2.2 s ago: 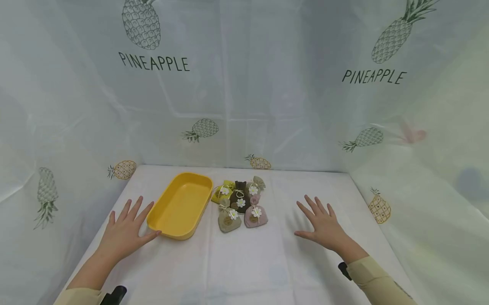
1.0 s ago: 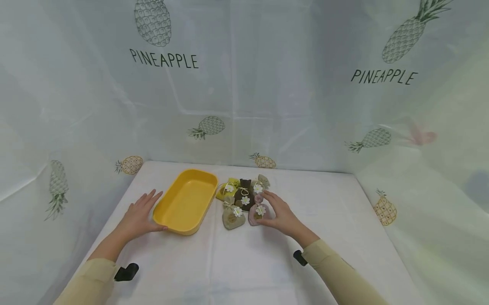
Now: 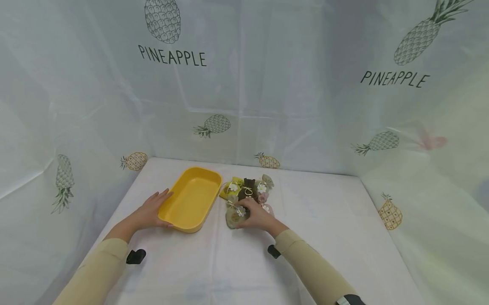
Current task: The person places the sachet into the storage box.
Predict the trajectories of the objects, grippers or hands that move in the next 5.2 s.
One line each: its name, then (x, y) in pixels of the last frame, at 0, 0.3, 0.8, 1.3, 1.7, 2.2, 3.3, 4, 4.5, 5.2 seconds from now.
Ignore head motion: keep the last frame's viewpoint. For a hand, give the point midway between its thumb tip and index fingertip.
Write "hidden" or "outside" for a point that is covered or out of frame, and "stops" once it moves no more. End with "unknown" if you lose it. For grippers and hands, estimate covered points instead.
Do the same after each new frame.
beige sachet with white flower: (235, 214) (236, 215) (235, 216) (235, 217) (235, 217) (234, 217) (198, 200) (184, 208) (184, 209) (179, 209)
right hand: (235, 219) (233, 220) (234, 221) (235, 222) (234, 221) (234, 219) (197, 201) (182, 208) (180, 213) (179, 213)

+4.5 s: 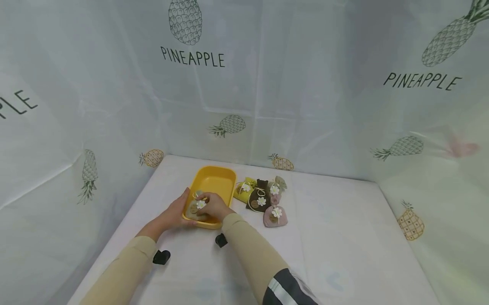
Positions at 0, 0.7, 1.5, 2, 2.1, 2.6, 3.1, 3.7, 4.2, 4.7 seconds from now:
right hand: (194, 210) (193, 211) (203, 209) (220, 206) (226, 206) (262, 210) (281, 216) (280, 218) stops

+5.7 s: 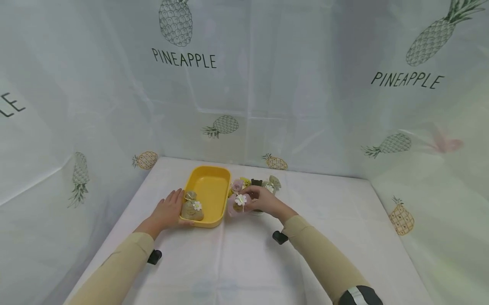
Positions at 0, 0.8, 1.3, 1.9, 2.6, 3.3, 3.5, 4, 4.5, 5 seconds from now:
pink sachet with white flower: (238, 202) (210, 201) (209, 204) (206, 209) stops
dark brown sachet with white flower: (257, 186) (257, 186) (257, 186) (257, 186) (257, 186) (257, 186) (257, 186) (257, 186) (257, 186) (263, 195)
right hand: (241, 204) (213, 202) (212, 204) (212, 211) (211, 214) (218, 202) (225, 199) (246, 199) (256, 200) (254, 203)

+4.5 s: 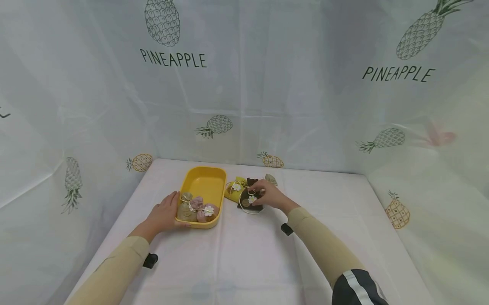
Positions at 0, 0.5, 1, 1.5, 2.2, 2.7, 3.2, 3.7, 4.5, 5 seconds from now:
dark brown sachet with white flower: (250, 197) (249, 196) (246, 196) (245, 196) (247, 195) (245, 184) (235, 174) (215, 165) (198, 176) (194, 182)
right hand: (251, 199) (250, 202) (248, 204) (249, 203) (251, 199) (249, 190) (238, 178) (219, 170) (202, 180) (198, 185)

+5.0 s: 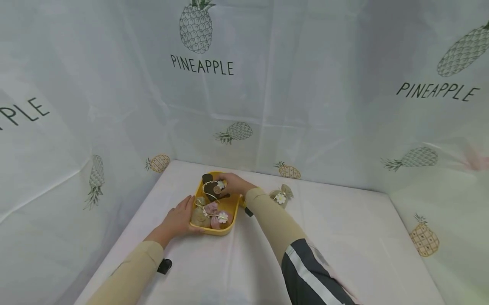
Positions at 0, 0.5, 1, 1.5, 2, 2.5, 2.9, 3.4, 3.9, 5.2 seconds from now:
dark brown sachet with white flower: (214, 188) (211, 190) (208, 193) (206, 195) (208, 193) stops
right hand: (215, 190) (214, 193) (212, 198) (210, 201) (214, 201) (224, 198) (233, 195) (255, 197) (274, 200) (280, 199)

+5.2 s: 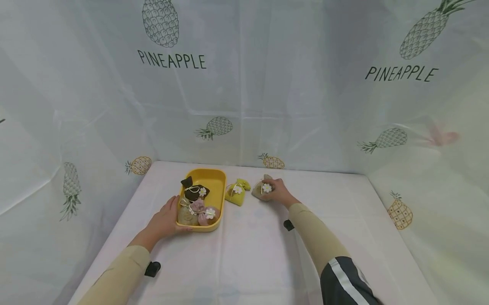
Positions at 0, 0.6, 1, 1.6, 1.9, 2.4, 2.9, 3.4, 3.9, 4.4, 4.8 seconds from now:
beige sachet with white flower: (264, 190) (264, 189) (264, 189) (261, 182) (257, 179) (242, 179) (225, 182) (213, 187) (205, 190) stops
right hand: (264, 191) (263, 190) (264, 191) (261, 186) (257, 182) (242, 181) (225, 186) (216, 191) (210, 194) stops

